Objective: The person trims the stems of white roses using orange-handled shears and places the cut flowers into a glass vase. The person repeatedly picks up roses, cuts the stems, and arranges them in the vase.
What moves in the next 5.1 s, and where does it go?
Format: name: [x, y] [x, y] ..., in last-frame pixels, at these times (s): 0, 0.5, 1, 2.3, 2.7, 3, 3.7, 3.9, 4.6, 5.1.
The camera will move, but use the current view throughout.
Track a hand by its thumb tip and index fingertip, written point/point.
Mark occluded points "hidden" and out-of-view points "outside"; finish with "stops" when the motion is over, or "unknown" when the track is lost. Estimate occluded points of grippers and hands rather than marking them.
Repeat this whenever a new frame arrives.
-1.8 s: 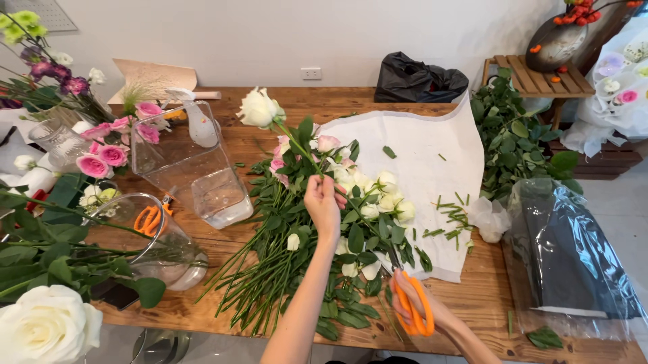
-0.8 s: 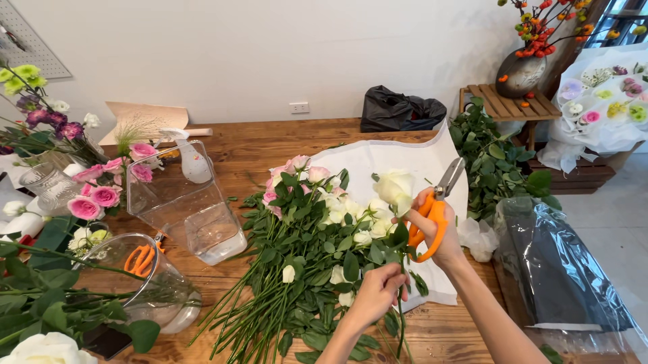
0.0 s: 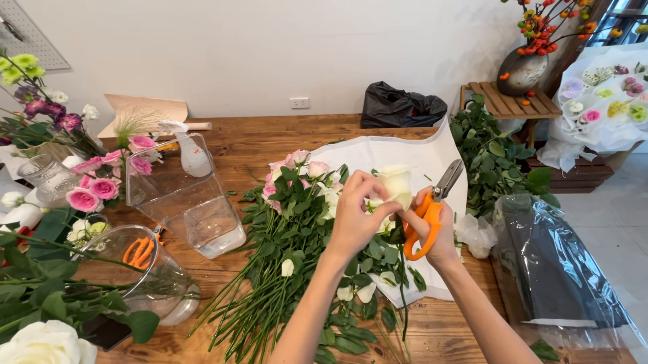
orange-handled shears: [428, 215] [433, 211] [436, 212] [444, 209] [445, 210] [452, 211] [418, 221] [430, 226] [462, 253] [472, 271]
white rose: [394, 185] [405, 178] [404, 181] [419, 176] [416, 181] [426, 179] [368, 211] [168, 74] [2, 262] [2, 262]
left hand: [403, 206]/[387, 203] [413, 206]/[405, 208] [393, 205]/[395, 205] [393, 230]/[390, 225] [417, 209]/[399, 202] [416, 204]/[413, 204] [338, 234]/[346, 233] [212, 179]/[208, 177] [234, 243]/[226, 235] [317, 269]/[321, 261]
right hand: [399, 209]/[419, 209] [408, 206]/[426, 205] [407, 205]/[425, 204] [422, 200]/[416, 203] [420, 197]/[409, 197] [427, 212]/[420, 211] [398, 230]/[399, 207] [406, 224]/[416, 218] [441, 247]/[450, 243] [449, 263]/[456, 259]

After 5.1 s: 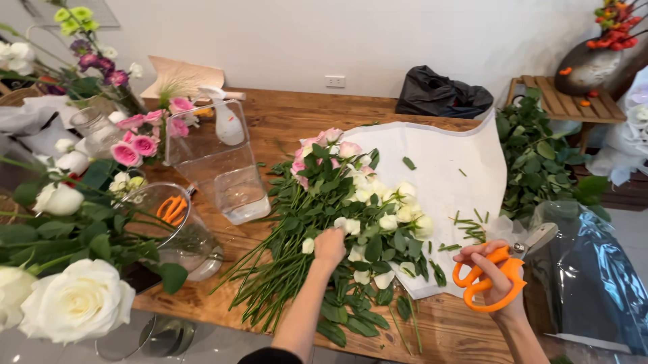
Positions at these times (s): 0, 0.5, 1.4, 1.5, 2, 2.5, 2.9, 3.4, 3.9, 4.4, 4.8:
orange-handled shears: [500, 270] [451, 278] [450, 297] [449, 294] [469, 202] [463, 191] [471, 184] [494, 179] [489, 179] [481, 176] [476, 175]
white rose: hidden [360, 66] [285, 128] [296, 129] [407, 146] [429, 158] [450, 147] [476, 139] [464, 141] [454, 142] [447, 143]
left hand: [337, 247]/[342, 240] [350, 150]/[358, 148] [336, 178]/[341, 175] [341, 184]/[347, 179] [391, 212]/[392, 212] [405, 221]/[417, 218] [441, 182]/[427, 160] [430, 168]/[433, 155] [446, 165]/[437, 168] [439, 175]/[435, 165] [423, 165]/[421, 158]
right hand: [477, 259]/[484, 256] [440, 260]/[427, 268] [435, 274]/[429, 299] [433, 276]/[433, 298] [439, 193]/[458, 194] [418, 181]/[437, 173] [442, 171]/[464, 173] [463, 161]/[480, 161] [454, 164]/[467, 163] [449, 165]/[470, 165] [440, 165]/[466, 164]

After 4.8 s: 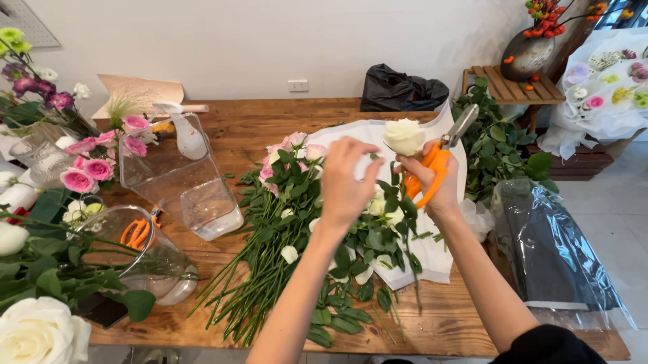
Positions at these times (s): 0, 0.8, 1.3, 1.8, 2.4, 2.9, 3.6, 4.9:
orange-handled shears: [434, 165] [423, 168] [412, 169] [419, 168] [427, 166] [420, 167] [419, 171] [425, 198]
white rose: [404, 136] [395, 138] [381, 143] [390, 139] [395, 136] [389, 138] [395, 139] outside
left hand: [384, 161]/[381, 154] [395, 159]/[390, 168] [374, 160]/[374, 165] [382, 158]/[374, 146] [387, 171]/[379, 171] [363, 166]/[355, 154] [382, 173]/[377, 175] [15, 184]/[2, 165]
right hand: [400, 159]/[424, 155] [392, 163]/[412, 158] [381, 168]/[401, 161] [389, 165]/[408, 159] [394, 163]/[415, 157] [386, 163]/[413, 158] [391, 164]/[413, 160] [401, 195]/[415, 187]

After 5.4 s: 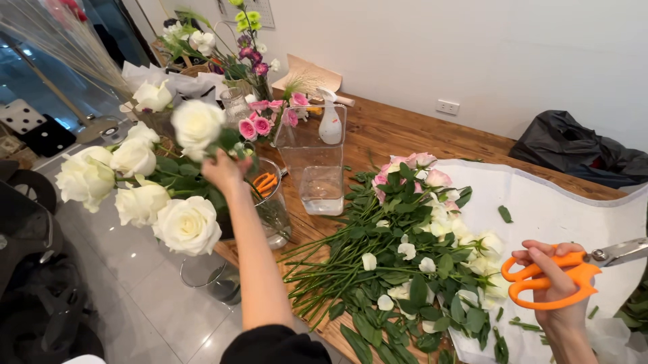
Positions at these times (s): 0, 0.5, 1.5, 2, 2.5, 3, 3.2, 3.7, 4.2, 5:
orange-handled shears: [567, 273] [555, 280] [549, 323] [465, 339] outside [466, 346] [472, 348] outside [475, 354] [632, 248]
white rose: [198, 125] [233, 175] [250, 179] stops
white rose: hidden hidden hidden [540, 132] [548, 98] [475, 82] [482, 88] [459, 96] [459, 103] outside
left hand: [218, 151]/[222, 152] [254, 187]/[230, 187] [380, 246]/[378, 246] [436, 211]/[436, 222] [484, 187]/[488, 204] [473, 187]/[479, 196] [472, 192]/[480, 203] [467, 193]/[475, 201] [465, 198]/[474, 202] [509, 266]/[521, 264]
right hand: [535, 255]/[557, 258] [529, 259]/[545, 262] [527, 300]/[540, 305] [467, 313]/[443, 318] [462, 332]/[433, 345] [472, 319]/[443, 334] [474, 318]/[451, 343] [473, 334]/[451, 355] [474, 321]/[459, 348] [600, 222]/[630, 236]

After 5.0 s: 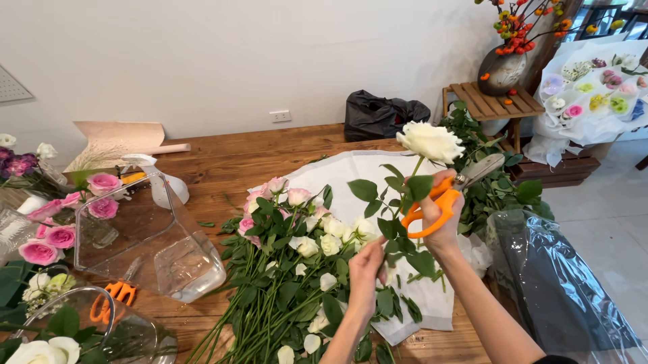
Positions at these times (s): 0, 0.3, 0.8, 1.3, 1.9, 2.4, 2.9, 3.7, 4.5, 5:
orange-handled shears: [441, 198] [449, 204] [462, 203] [445, 209] [431, 216] [426, 213] [452, 202] [453, 207] [430, 204] [428, 203]
white rose: [430, 143] [436, 145] [470, 143] [439, 154] [409, 163] [398, 177] [428, 164] [424, 177] [395, 174] [395, 175]
left hand: [382, 250]/[389, 242] [389, 248]/[393, 255] [356, 253]/[358, 259] [388, 251]/[399, 245] [379, 214]/[375, 202] [396, 203]/[396, 209] [366, 206]/[358, 185] [412, 198]/[406, 203] [352, 208]/[342, 197] [401, 208]/[389, 214]
right hand: [415, 189]/[436, 189] [425, 194]/[445, 190] [442, 180]/[461, 187] [422, 196]/[444, 202] [405, 206]/[426, 208] [405, 209]/[422, 205] [416, 186]/[427, 181] [420, 207]/[421, 197] [400, 198]/[398, 187] [399, 198]/[400, 190]

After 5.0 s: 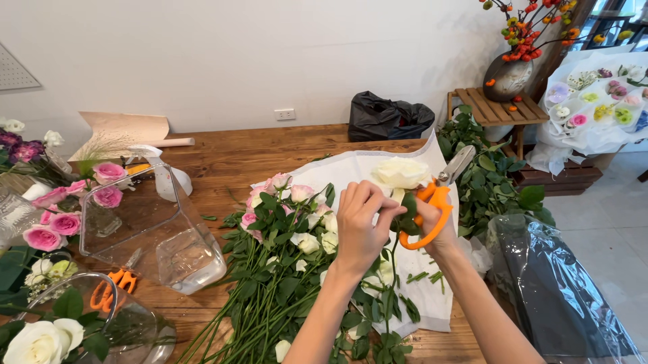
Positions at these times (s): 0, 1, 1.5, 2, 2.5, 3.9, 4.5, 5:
orange-handled shears: [433, 203] [413, 223] [421, 223] [427, 219] [430, 220] [403, 339] [410, 330] [434, 202]
white rose: [401, 174] [367, 207] outside outside outside outside outside hidden
white rose: hidden hidden hidden hidden hidden [241, 123] [226, 107] [408, 137]
left hand: [407, 206]/[395, 211] [355, 239]/[356, 236] outside outside outside [281, 172]/[286, 180] [295, 195]/[303, 204] [366, 247]/[372, 259]
right hand: [404, 197]/[405, 190] [381, 230]/[396, 205] [394, 220]/[410, 211] [401, 213]/[416, 206] [405, 217]/[420, 207] [394, 316]/[379, 340] [393, 311]/[397, 337] [412, 195]/[425, 193]

